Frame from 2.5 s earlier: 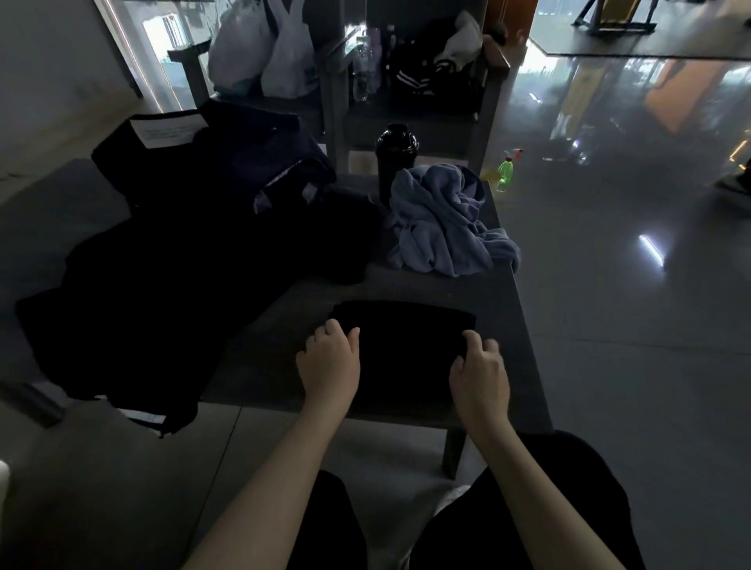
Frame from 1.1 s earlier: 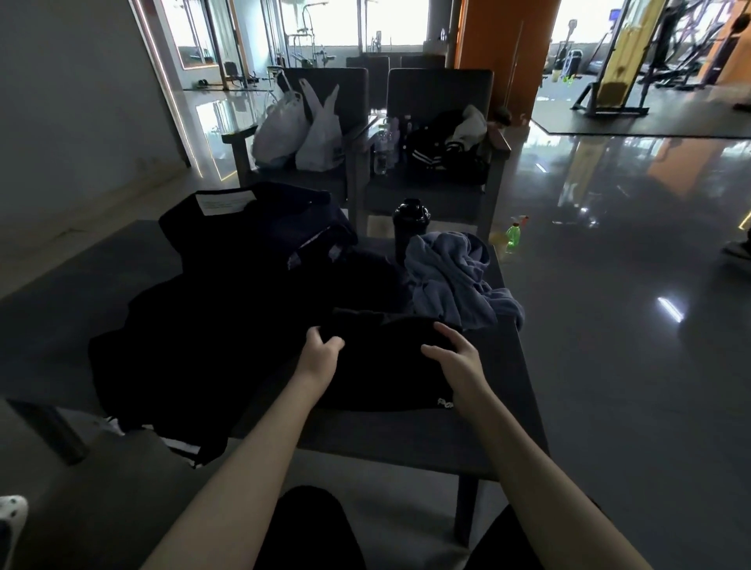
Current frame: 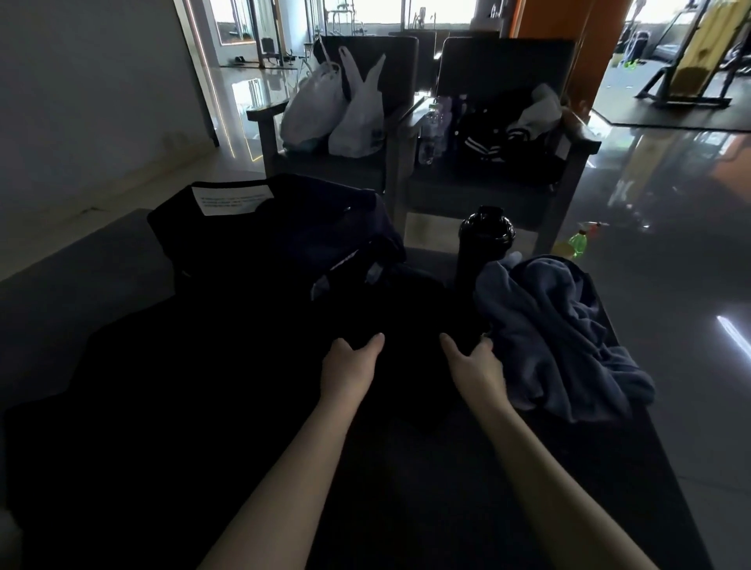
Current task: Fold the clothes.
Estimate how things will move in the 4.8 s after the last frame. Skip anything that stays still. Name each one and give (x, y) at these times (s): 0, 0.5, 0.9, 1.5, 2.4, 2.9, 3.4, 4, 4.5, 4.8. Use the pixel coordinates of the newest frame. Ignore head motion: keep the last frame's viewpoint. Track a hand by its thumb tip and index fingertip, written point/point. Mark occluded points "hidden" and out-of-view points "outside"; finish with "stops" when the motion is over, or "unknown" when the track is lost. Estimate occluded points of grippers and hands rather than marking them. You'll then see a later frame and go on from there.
black shorts with white stripes: (158, 447) (158, 447) (158, 447) (185, 432) (198, 479) (329, 476) (418, 540) outside (458, 561) (464, 567)
left hand: (381, 331)/(360, 340) (385, 346)/(362, 310) (387, 351)/(382, 328) (260, 465)/(225, 427) (263, 490)/(275, 502) (243, 487)/(236, 458) (286, 491)/(262, 431) (395, 490)/(394, 526) (351, 500)/(351, 444) (381, 504)/(414, 482)
right hand: (446, 334)/(482, 335) (436, 320)/(450, 289) (413, 337)/(416, 315) (337, 424)/(333, 387) (274, 451)/(258, 441) (383, 426)/(406, 429) (576, 476)/(565, 478) (388, 534)/(394, 487) (481, 480)/(474, 483) (419, 475)/(431, 469)

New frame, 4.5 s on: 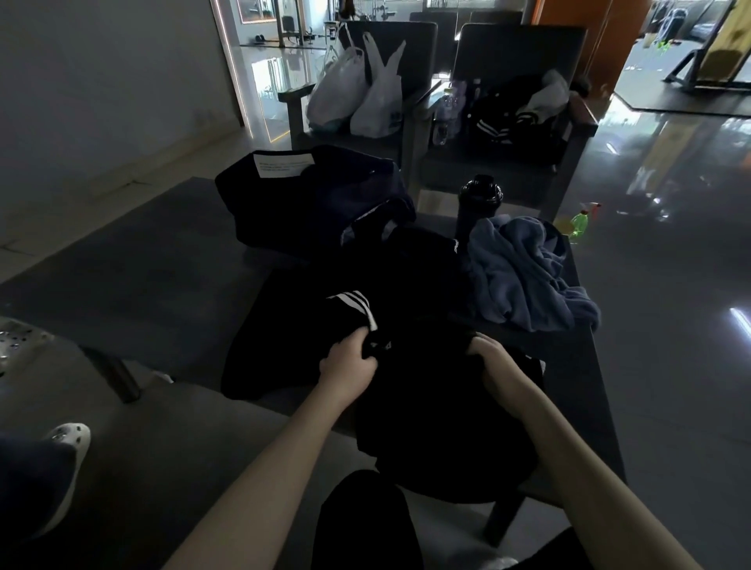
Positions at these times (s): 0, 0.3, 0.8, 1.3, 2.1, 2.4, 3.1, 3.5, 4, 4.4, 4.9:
black shorts with white stripes: (440, 400) (445, 405) (483, 405) (473, 404) (474, 404) (472, 401) (441, 343) (445, 350) (439, 361) (449, 363) (449, 359)
plain black garment: (272, 341) (272, 341) (276, 306) stops
left hand: (372, 357)/(372, 329) (391, 356)/(413, 346) (307, 342)/(308, 318) (385, 358)/(410, 323) (478, 381)/(473, 337) (453, 378)/(451, 369) (405, 318)/(409, 315) (410, 323)/(411, 321) (414, 313)/(416, 314) (447, 342)/(415, 311) (393, 324)/(397, 327)
right hand: (457, 344)/(452, 345) (417, 346)/(426, 348) (483, 368)/(480, 356) (462, 355)/(482, 323) (537, 405)/(546, 380) (534, 382)/(548, 378) (475, 287)/(489, 261) (493, 366)/(492, 369) (463, 389)/(454, 318) (469, 342)/(460, 346) (496, 315)/(505, 308)

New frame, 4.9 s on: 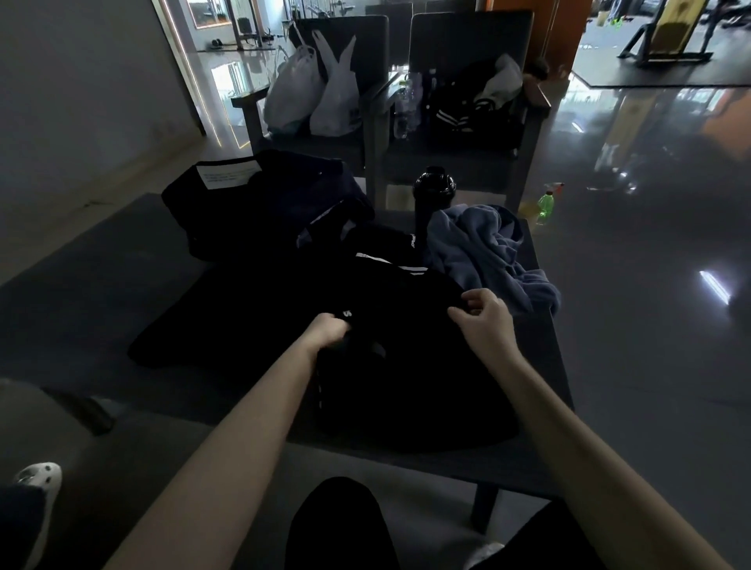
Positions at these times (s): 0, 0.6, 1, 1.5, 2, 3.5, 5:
black shorts with white stripes: (405, 358) (388, 354) (394, 355) (409, 369) (403, 357) (414, 392) (430, 317)
left hand: (350, 327)/(355, 330) (284, 321)/(287, 306) (388, 433)/(397, 361) (423, 362)/(432, 354) (452, 390)/(464, 381) (347, 339)/(333, 344) (407, 329)/(386, 324)
right hand: (448, 308)/(458, 300) (410, 411)/(412, 364) (445, 378)/(439, 386) (457, 341)/(476, 356) (460, 348)/(471, 336) (542, 318)/(535, 316) (497, 334)/(521, 338)

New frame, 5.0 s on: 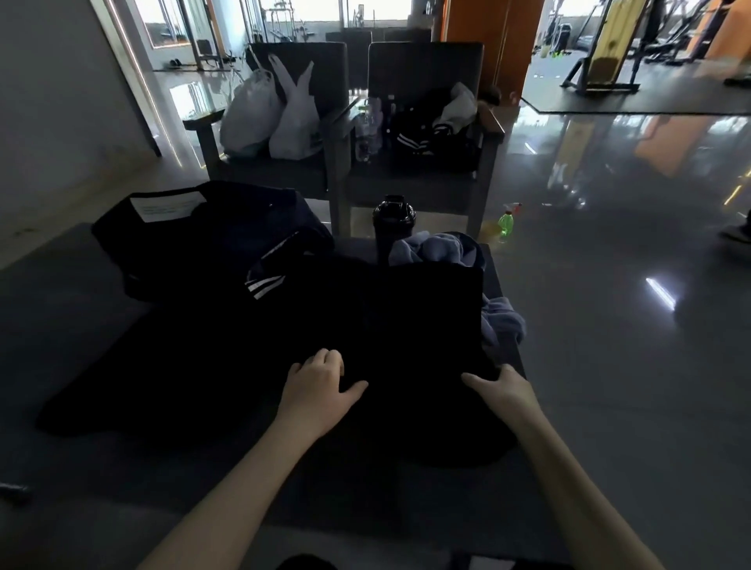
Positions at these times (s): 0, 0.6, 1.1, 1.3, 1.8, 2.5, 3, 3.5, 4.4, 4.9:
black shorts with white stripes: (393, 358) (401, 346) (405, 343) (401, 348) (401, 350) (381, 394) (377, 383) (370, 379) (369, 392) (373, 390)
left hand: (367, 376)/(345, 370) (445, 471)/(387, 379) (391, 369)/(408, 356) (424, 370)/(407, 362) (330, 322)/(344, 306) (323, 457)/(313, 458) (280, 387)/(271, 380) (236, 425)/(253, 409) (286, 313)/(269, 311) (295, 287)/(276, 265)
right hand: (464, 373)/(489, 374) (471, 394)/(469, 390) (480, 368)/(478, 358) (490, 371)/(485, 357) (503, 385)/(495, 371) (484, 400)/(480, 394) (481, 422)/(479, 407) (497, 428)/(495, 410) (464, 344)/(481, 331) (475, 300)/(482, 300)

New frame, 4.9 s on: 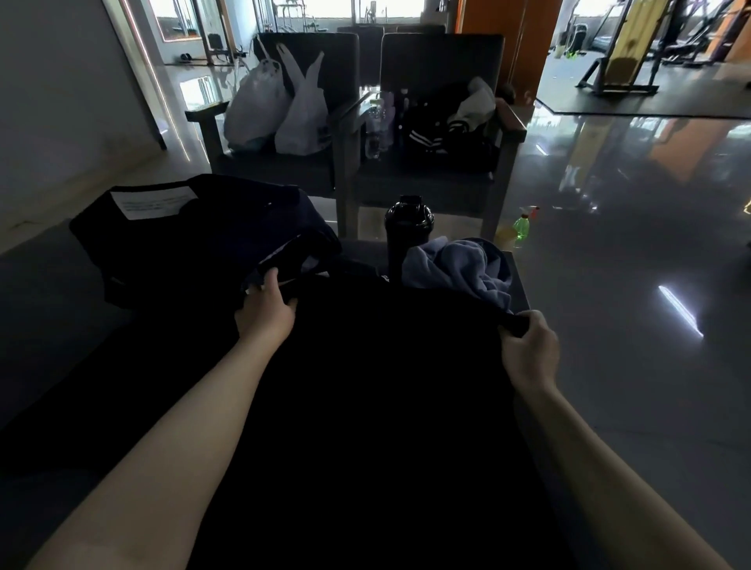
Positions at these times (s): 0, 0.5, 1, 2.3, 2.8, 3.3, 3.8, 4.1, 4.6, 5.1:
black shorts with white stripes: (381, 423) (387, 403) (390, 415) (372, 414) (380, 435) (361, 445) (376, 452) (377, 431) (362, 454) (363, 457)
left hand: (295, 298)/(274, 272) (282, 274)/(288, 264) (313, 320)/(303, 307) (203, 398)/(192, 375) (223, 495)/(204, 480) (194, 512)/(210, 490) (197, 566)/(201, 559) (206, 566)/(201, 547) (86, 569)/outside outside
right hand: (504, 321)/(512, 320) (555, 288)/(550, 276) (489, 348)/(503, 319) (521, 495)/(543, 452) (403, 556)/(408, 479) (401, 533)/(400, 508) (306, 468)/(303, 466) (240, 453)/(239, 411) (248, 405)/(252, 404) (244, 495)/(265, 440)

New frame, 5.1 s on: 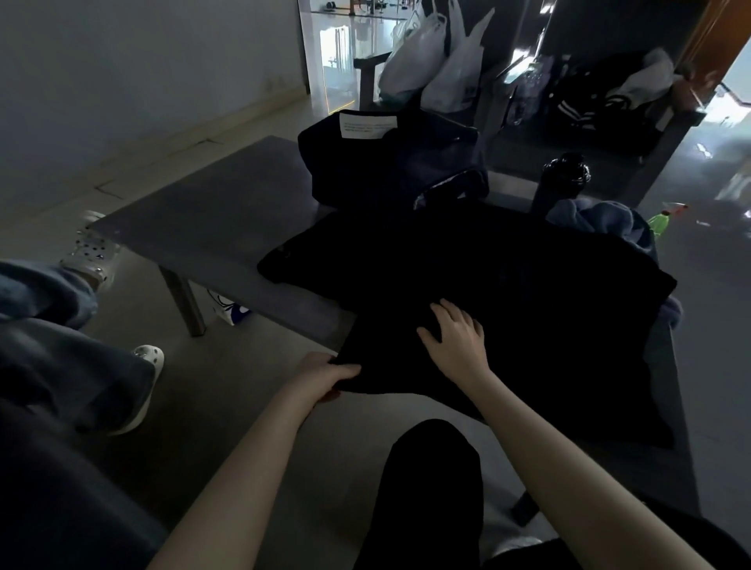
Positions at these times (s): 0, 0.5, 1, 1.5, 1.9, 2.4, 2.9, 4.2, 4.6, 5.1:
black shorts with white stripes: (510, 323) (506, 326) (507, 324) (507, 321) (502, 294) (507, 275) (517, 280) (481, 354) (484, 346) (483, 346)
left hand: (359, 369)/(353, 369) (336, 335)/(351, 330) (339, 355)/(355, 354) (358, 332)/(360, 325) (378, 284)/(371, 275) (403, 209)/(399, 206) (439, 215)/(438, 223) (397, 264)/(391, 265) (404, 248)/(394, 254) (399, 258)/(380, 252)
right hand: (420, 326)/(432, 302) (524, 412)/(540, 377) (643, 452)/(638, 424) (671, 446)/(658, 428) (686, 367)/(682, 363) (681, 287)/(674, 287) (660, 275)/(651, 276) (640, 343)/(650, 341) (670, 339)/(671, 336) (645, 348)/(678, 341)

